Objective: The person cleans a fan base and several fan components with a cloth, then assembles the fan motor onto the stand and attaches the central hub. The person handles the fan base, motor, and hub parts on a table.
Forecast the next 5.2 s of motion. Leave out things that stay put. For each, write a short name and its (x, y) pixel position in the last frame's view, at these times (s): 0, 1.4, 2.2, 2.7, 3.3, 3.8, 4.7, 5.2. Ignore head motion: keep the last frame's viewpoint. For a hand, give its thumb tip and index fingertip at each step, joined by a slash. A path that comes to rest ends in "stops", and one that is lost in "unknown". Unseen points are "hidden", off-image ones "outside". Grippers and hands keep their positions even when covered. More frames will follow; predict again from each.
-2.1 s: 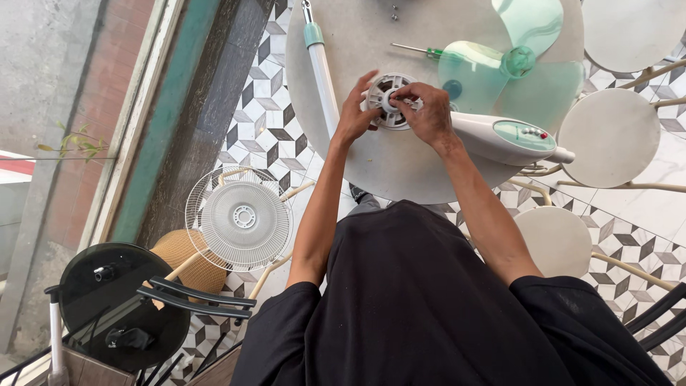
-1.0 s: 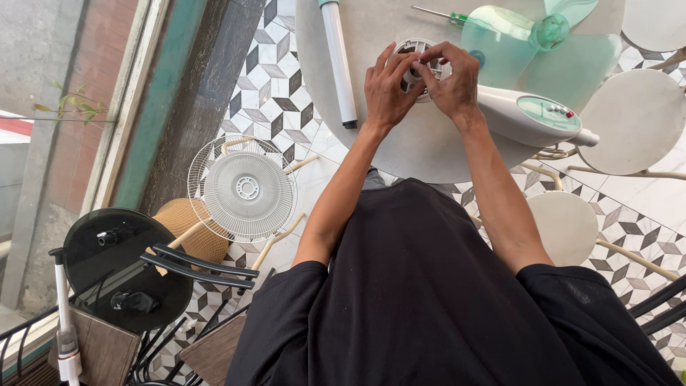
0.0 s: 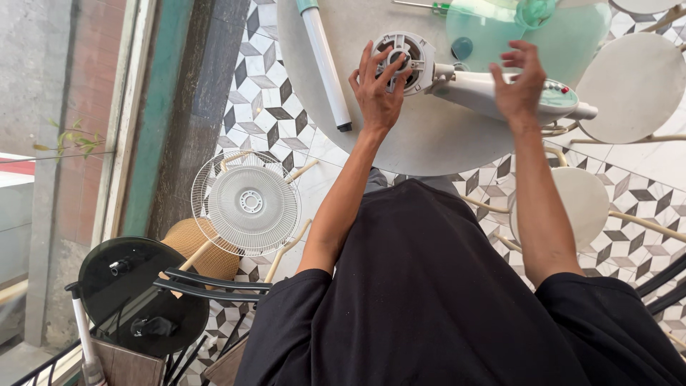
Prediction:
white fan motor with control column: (472, 90) (471, 92) (468, 92) (466, 90) (471, 93) (469, 103) (506, 93) (504, 92)
left hand: (407, 74)/(405, 58) (411, 68)/(402, 57) (426, 64)/(405, 54) (418, 60)/(406, 53) (414, 64)/(405, 55) (416, 64)/(406, 58) (421, 67)/(401, 55) (416, 71)/(405, 55)
right hand: (490, 67)/(509, 45) (463, 112)/(475, 72) (462, 111)/(475, 68) (462, 112)/(475, 71) (461, 85)/(473, 46) (413, 55)/(405, 47) (413, 53)/(410, 47) (413, 52)/(412, 45)

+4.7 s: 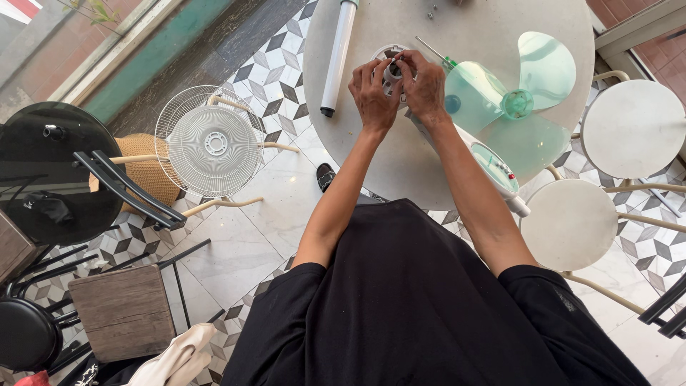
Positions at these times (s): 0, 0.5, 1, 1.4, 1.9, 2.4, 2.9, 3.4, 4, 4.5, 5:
white fan motor with control column: (456, 137) (456, 137) (455, 138) (440, 133) (437, 121) (458, 131) (467, 132) (471, 132) (433, 120) (435, 120) (438, 124)
left hand: (403, 81)/(391, 59) (399, 84)/(396, 65) (377, 111)/(373, 80) (294, 132)/(286, 111) (230, 163)/(221, 150) (320, 106)/(306, 74) (405, 96)/(391, 37) (401, 101)/(385, 48) (401, 109)/(381, 69) (407, 101)/(379, 66) (405, 101)/(381, 60)
right hand: (400, 62)/(400, 57) (401, 62)/(403, 57) (397, 63)/(400, 56) (391, 64)/(394, 61) (410, 47)/(411, 47) (423, 33)/(430, 29) (406, 49)/(428, 23) (394, 64)/(424, 27) (394, 74)/(426, 42) (396, 81)/(419, 52) (401, 79)/(424, 49)

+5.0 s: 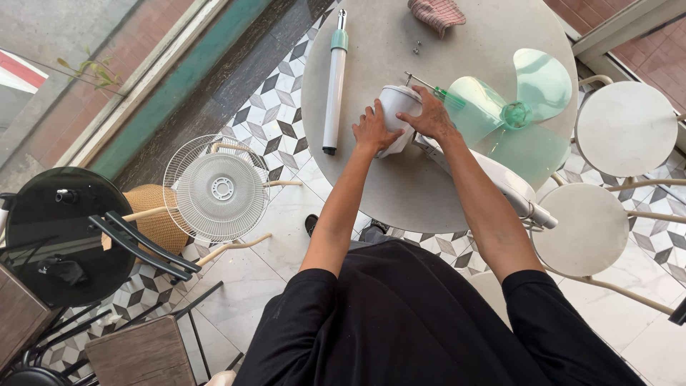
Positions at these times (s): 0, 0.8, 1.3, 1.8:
left hand: (403, 135)/(376, 100) (317, 156)/(297, 132) (233, 228)/(210, 215) (196, 256)/(175, 248)
right hand: (397, 117)/(415, 87) (332, 129)/(338, 94) (233, 206)/(228, 174) (205, 237)/(193, 208)

